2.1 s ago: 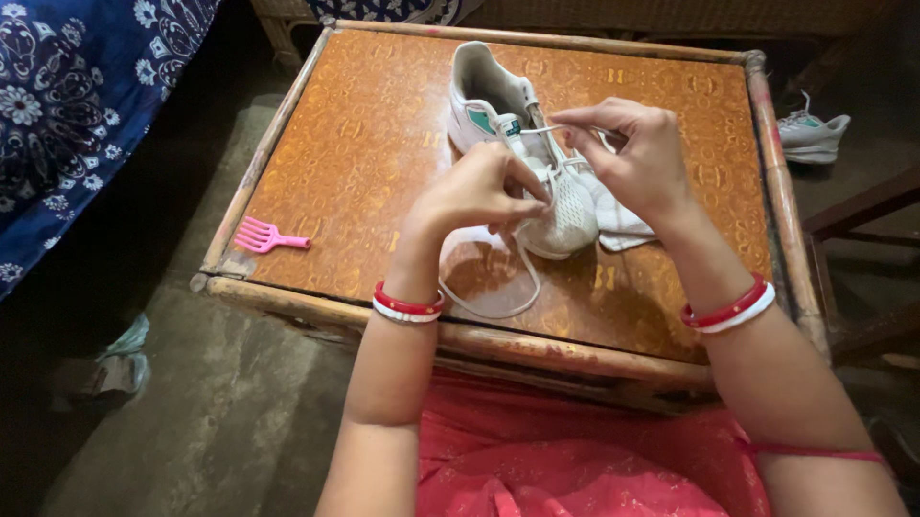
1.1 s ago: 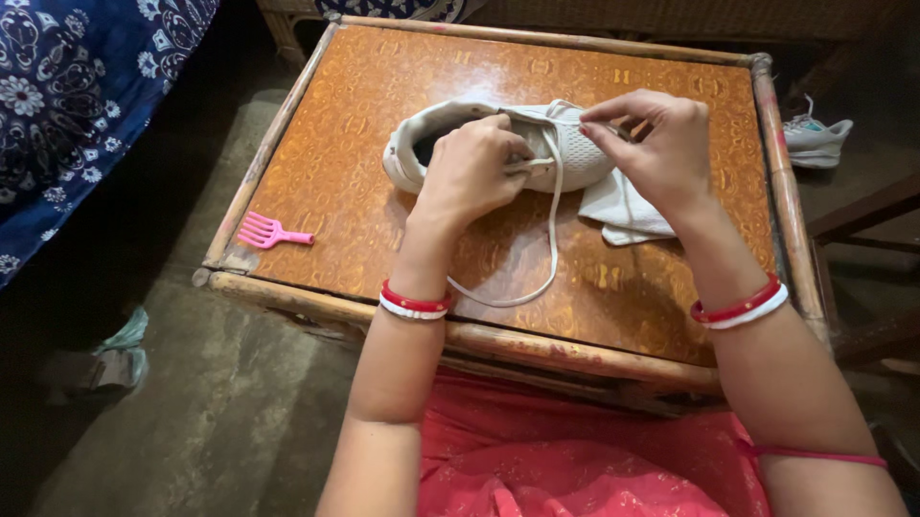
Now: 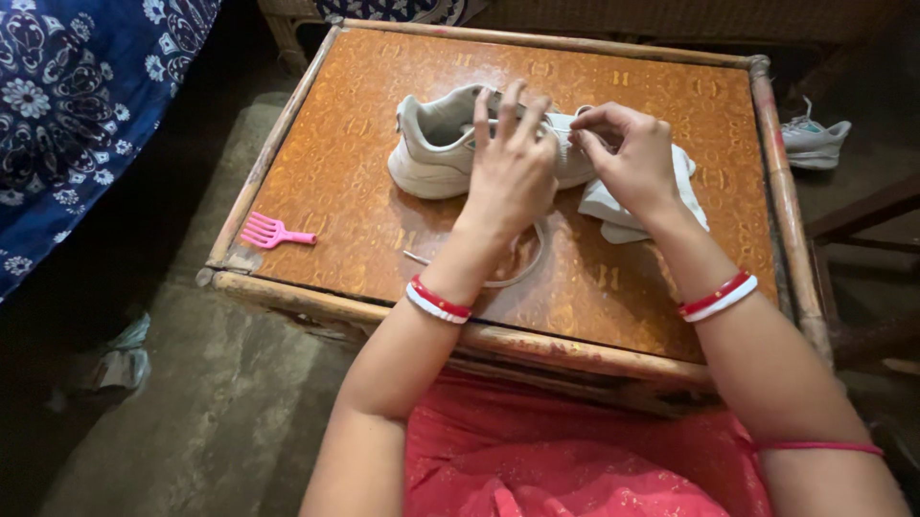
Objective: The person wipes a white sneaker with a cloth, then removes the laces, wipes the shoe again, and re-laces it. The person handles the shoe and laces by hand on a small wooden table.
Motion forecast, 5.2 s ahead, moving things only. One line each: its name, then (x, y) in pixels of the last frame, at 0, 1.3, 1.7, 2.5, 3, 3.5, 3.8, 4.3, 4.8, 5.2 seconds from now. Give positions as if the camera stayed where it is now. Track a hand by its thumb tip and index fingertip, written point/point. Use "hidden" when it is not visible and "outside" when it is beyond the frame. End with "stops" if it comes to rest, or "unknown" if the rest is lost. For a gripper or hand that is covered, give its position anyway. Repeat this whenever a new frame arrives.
white shoelace: (546, 201) (517, 116) (488, 134) (534, 140) (542, 151) (544, 168) (548, 176) (539, 191) (541, 193) (545, 181)
left hand: (540, 159)/(540, 149) (466, 77)/(454, 60) (523, 125)/(522, 116) (529, 140)/(521, 137) (531, 155)/(521, 149) (531, 190)/(531, 176) (538, 195)/(533, 180) (535, 186)/(541, 171) (543, 177)/(541, 172) (542, 166)/(544, 162)
right hand: (578, 133)/(575, 125) (575, 136)/(574, 128) (568, 150)/(568, 142) (561, 162)/(561, 152) (558, 175)/(555, 163) (564, 185)/(544, 156) (562, 193)/(556, 163) (557, 194)/(557, 176) (555, 191)/(558, 172) (559, 190)/(559, 155)

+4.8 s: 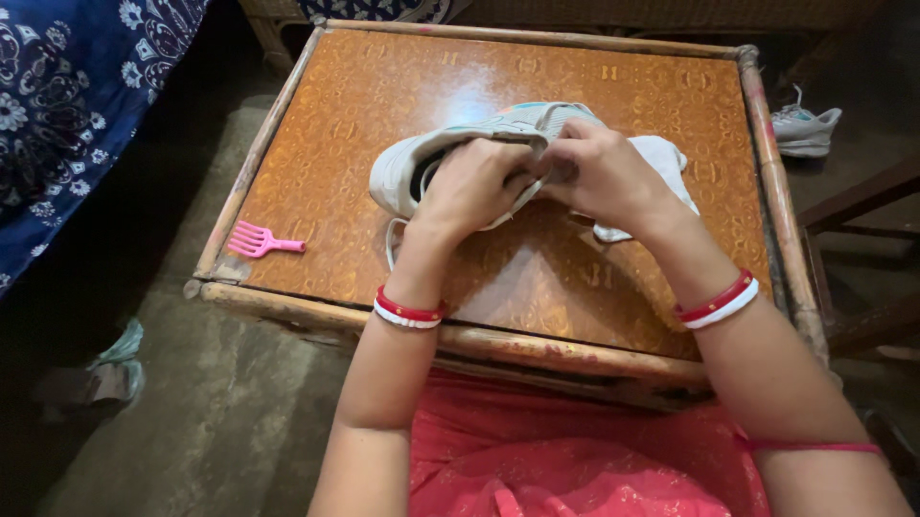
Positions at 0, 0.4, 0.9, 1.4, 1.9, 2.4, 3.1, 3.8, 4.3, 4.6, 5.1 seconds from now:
white sneaker: (486, 155) (486, 153) (498, 175) (508, 179) (521, 191) stops
white shoelace: (528, 191) (530, 179) (539, 147) (555, 156) (561, 171) (563, 166) (573, 155) (670, 120) (706, 124) (656, 152) (563, 174)
left hand: (529, 175)/(527, 169) (527, 164)/(530, 160) (516, 135)/(520, 123) (537, 187)/(527, 166) (539, 221)/(533, 194) (540, 223)/(532, 194) (536, 219)/(530, 193) stops
right hand: (542, 188)/(544, 170) (545, 188)/(544, 153) (541, 168)/(549, 161) (561, 133)/(561, 133) (596, 129)/(576, 117) (576, 161)/(567, 151) (604, 140)/(598, 138) (762, 33)/outside (852, 24)/outside (694, 81)/(701, 76) (551, 189)/(555, 175)

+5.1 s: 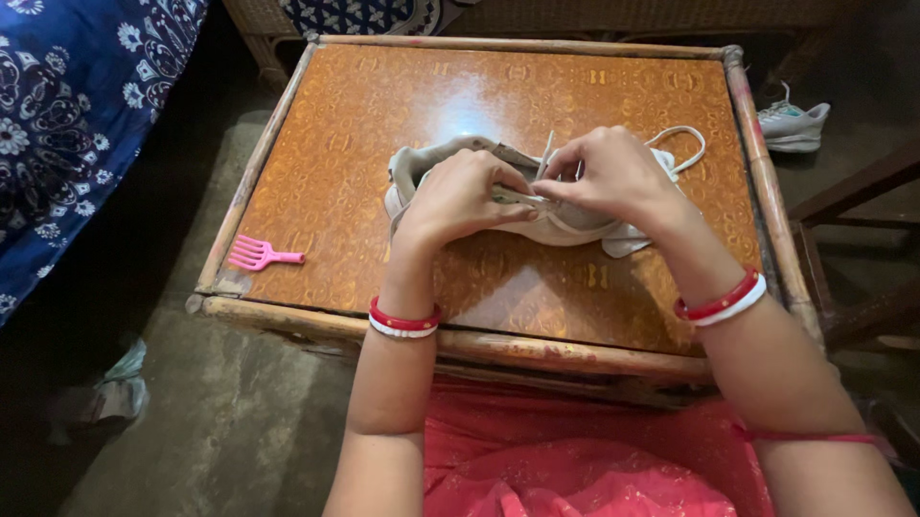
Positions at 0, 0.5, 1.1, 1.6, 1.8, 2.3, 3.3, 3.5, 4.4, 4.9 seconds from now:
white sneaker: (510, 192) (513, 193) (514, 190) (517, 194) (517, 196) (515, 197) (517, 197) (509, 200) (491, 197) (491, 197)
white shoelace: (553, 175) (545, 190) (569, 151) (596, 171) (585, 177) (572, 169) (596, 127) (569, 143) (543, 151) (507, 98)
left hand: (532, 217)/(525, 192) (528, 222)/(518, 196) (531, 216)/(524, 193) (528, 227)/(519, 200) (530, 228)/(519, 200) (528, 230)/(519, 201) (530, 181)/(510, 180) (514, 184)/(505, 177) (546, 107)/(552, 105) outside/(462, 25)
right hand: (543, 190)/(546, 177) (540, 199)/(546, 180) (595, 98)/(594, 105) (667, 84)/(688, 53) (589, 167)/(575, 149) (588, 135)/(587, 124) (672, 37)/(665, 30) (609, 81)/(599, 74) (577, 60)/(554, 58) (590, 27)/(584, 12)

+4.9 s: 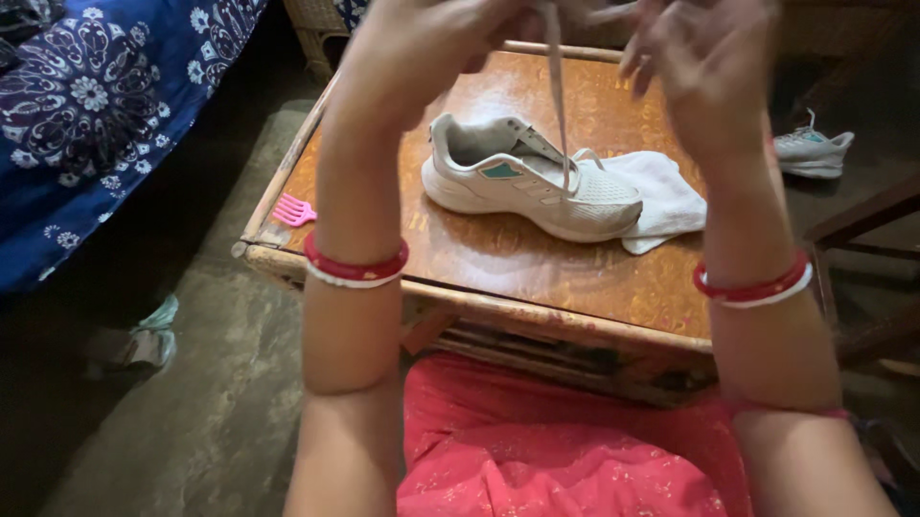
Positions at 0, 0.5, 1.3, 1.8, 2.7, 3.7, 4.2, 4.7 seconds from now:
white sneaker: (529, 181) (539, 187) (547, 197) (535, 189) (542, 187) (548, 183) (539, 180) (541, 172)
white shoelace: (558, 86) (422, 148) (525, 236) (460, 226) (518, 230) (489, 219) (485, 219) (518, 200)
white cloth: (657, 198) (657, 198) (657, 198) (657, 198) (657, 198) (657, 198) (657, 198) (690, 196)
left hand: outside/(520, 22) (317, 121)/(325, 128) (484, 142)/(484, 128) (563, 169)/(557, 165) (500, 147)/(494, 150) (559, 209)/(560, 199) (549, 170)/(540, 157) (544, 161)/(522, 142)
right hand: (637, 29)/(632, 15) (550, 177)/(543, 169) (617, 140)/(595, 132) (581, 187)/(573, 156) (576, 196)/(569, 159) (581, 197)/(572, 163) (573, 195)/(569, 170) (577, 185)/(577, 171)

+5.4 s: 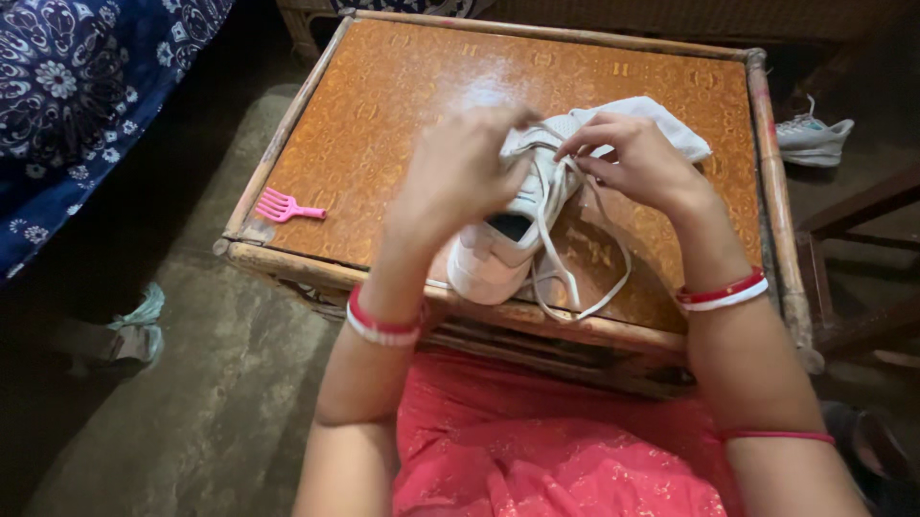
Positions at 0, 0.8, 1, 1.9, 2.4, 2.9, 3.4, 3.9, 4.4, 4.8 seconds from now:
white sneaker: (520, 205) (541, 200) (545, 189) (571, 73) (581, 68) (594, 60) (585, 61) (555, 67) (552, 154) (552, 157)
white shoelace: (568, 237) (588, 193) (592, 184) (586, 132) (571, 127) (592, 155) (593, 163) (574, 133) (582, 148) (582, 143)
white cloth: (644, 132) (611, 109) stops
left hand: (528, 173)/(527, 138) (538, 134)/(538, 139) (527, 133)/(534, 133) (556, 89)/(542, 53) (551, 89)/(534, 61) (592, 119)/(583, 93) (579, 111)/(563, 85) (551, 94)/(525, 68) (530, 102)/(520, 73) (532, 111)/(526, 90)
right hand: (576, 167)/(560, 157) (598, 125)/(592, 124) (604, 122)/(592, 118) (609, 75)/(632, 54) (584, 102)/(593, 94) (610, 84)/(618, 77) (596, 101)/(597, 94) (582, 102)/(606, 66) (573, 112)/(593, 106) (569, 156)/(584, 134)

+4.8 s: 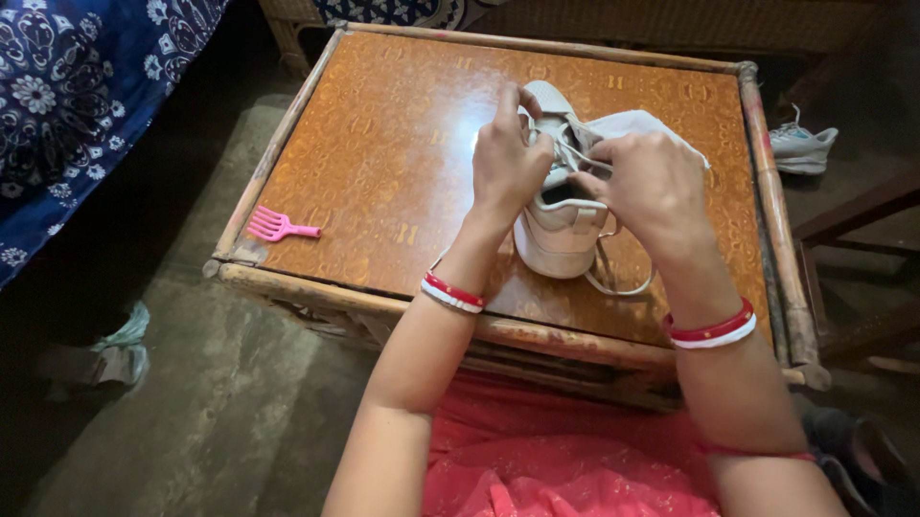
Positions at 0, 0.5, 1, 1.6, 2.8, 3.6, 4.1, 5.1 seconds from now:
white sneaker: (556, 180) (552, 170) (510, 145) (515, 157) (537, 193) (547, 188) (547, 177) (455, 145)
white shoelace: (586, 165) (644, 104) (696, 62) (619, 236) (619, 240) (592, 230) (608, 176) (591, 178)
left hand: (537, 133)/(530, 112) (523, 122)/(517, 104) (472, 97)/(459, 79) (488, 111)/(480, 97) (525, 138)/(523, 133) (533, 128)/(529, 125) (512, 112)/(513, 103) (597, 139)/(577, 144)
right hand: (574, 178)/(588, 156) (689, 82)/(670, 112) outside/(846, 125) (869, 115)/(761, 218) (630, 141)/(614, 110) (575, 126)/(579, 130) (599, 129)/(598, 157) (622, 153)/(621, 188)

